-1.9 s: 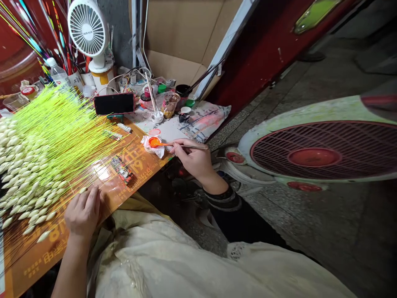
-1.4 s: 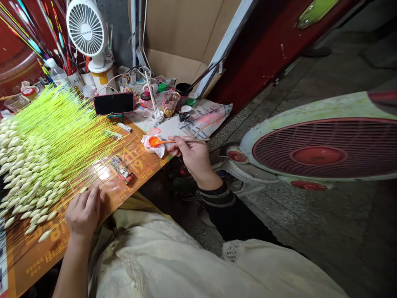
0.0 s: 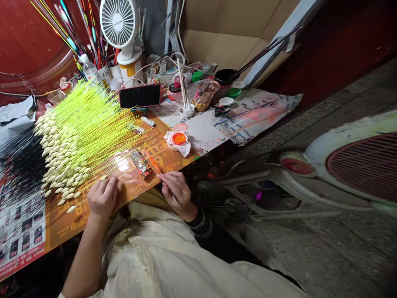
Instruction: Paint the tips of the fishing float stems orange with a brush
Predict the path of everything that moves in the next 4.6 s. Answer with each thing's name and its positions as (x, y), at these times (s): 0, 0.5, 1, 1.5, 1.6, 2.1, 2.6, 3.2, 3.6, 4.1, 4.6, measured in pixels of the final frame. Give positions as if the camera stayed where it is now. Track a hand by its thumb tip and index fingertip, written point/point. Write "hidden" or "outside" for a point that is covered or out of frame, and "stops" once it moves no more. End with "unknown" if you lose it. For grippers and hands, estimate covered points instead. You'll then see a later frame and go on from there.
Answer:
paintbrush with orange tip: (166, 183) (162, 183) (161, 182) (165, 181) (165, 182) (167, 179) (154, 169) (153, 169) (154, 195) (151, 192) (150, 192)
right hand: (163, 184)/(160, 175) (161, 185)/(156, 177) (160, 186)/(155, 178) (163, 183)/(160, 175) (163, 183)/(161, 174) (164, 184)/(162, 173) (141, 182)/(153, 164) (140, 181)/(153, 165) (155, 201)/(149, 192) (151, 195)/(146, 186) (149, 195)/(144, 187)

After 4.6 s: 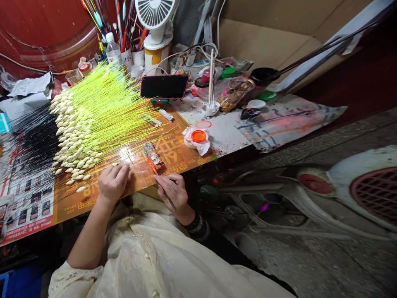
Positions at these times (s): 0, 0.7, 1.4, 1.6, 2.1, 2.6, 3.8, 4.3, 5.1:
paintbrush with orange tip: (161, 183) (163, 182) (154, 187) (153, 186) (151, 186) (152, 185) (152, 185) (153, 187) (143, 190)
left hand: (128, 171)/(131, 165) (128, 171)/(130, 165) (130, 171)/(130, 167) (129, 171)/(130, 168) (129, 171)/(130, 168) (129, 171)/(130, 167) (130, 172)/(130, 167) (128, 173)/(129, 168) (116, 178)/(117, 174)
right hand: (159, 186)/(157, 176) (160, 185)/(159, 175) (155, 192)/(151, 184) (153, 191)/(149, 183) (152, 190)/(148, 181) (153, 189)/(149, 181) (153, 190)/(149, 181) (154, 193)/(150, 184) (145, 195)/(140, 187)

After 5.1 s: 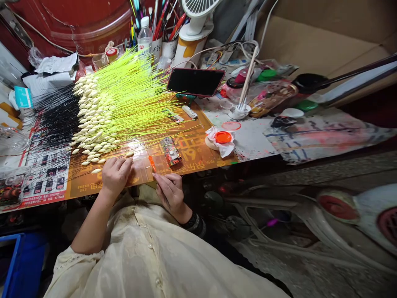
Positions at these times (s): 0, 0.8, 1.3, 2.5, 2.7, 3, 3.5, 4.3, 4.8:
paintbrush with orange tip: (158, 179) (159, 179) (159, 179) (151, 182) (151, 182) (150, 182) (151, 181) (149, 185) (144, 185)
right hand: (158, 185)/(156, 175) (159, 187)/(158, 176) (158, 186)/(156, 177) (152, 190)/(148, 180) (151, 189)/(148, 179) (151, 188)/(148, 178) (151, 189)/(148, 178) (150, 192)/(145, 183) (145, 190)/(140, 181)

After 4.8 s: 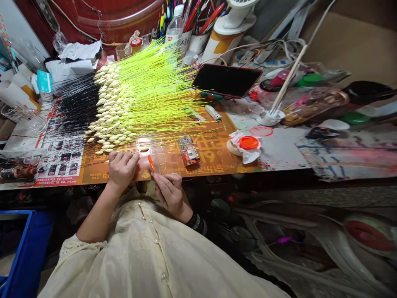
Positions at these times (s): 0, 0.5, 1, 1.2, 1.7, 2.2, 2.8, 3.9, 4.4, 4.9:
paintbrush with orange tip: (157, 179) (157, 178) (154, 180) (150, 180) (149, 179) (149, 179) (142, 182) (141, 181) (142, 181) (137, 183)
left hand: (138, 158)/(139, 156) (138, 158)/(140, 156) (134, 158)/(137, 157) (133, 159)/(136, 157) (133, 159)/(136, 157) (133, 159)/(136, 157) (126, 161)/(129, 159) (126, 162)/(128, 159) (125, 162)/(128, 159) (118, 164)/(122, 159)
right hand: (157, 185)/(155, 174) (156, 184)/(154, 174) (155, 188)/(151, 178) (151, 188)/(147, 178) (149, 185)/(145, 175) (150, 186)/(148, 176) (143, 188)/(138, 179) (142, 186)/(137, 178) (144, 187)/(140, 178) (139, 190)/(132, 182)

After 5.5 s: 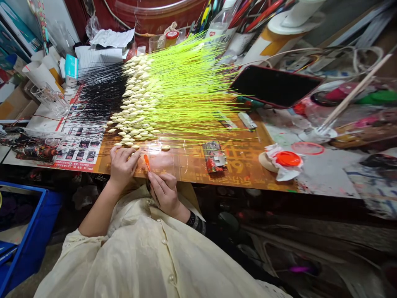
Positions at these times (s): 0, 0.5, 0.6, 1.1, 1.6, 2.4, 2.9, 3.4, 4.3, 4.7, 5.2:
right hand: (152, 184)/(150, 173) (152, 184)/(150, 174) (153, 185)/(150, 174) (150, 187)/(149, 176) (148, 185)/(142, 175) stops

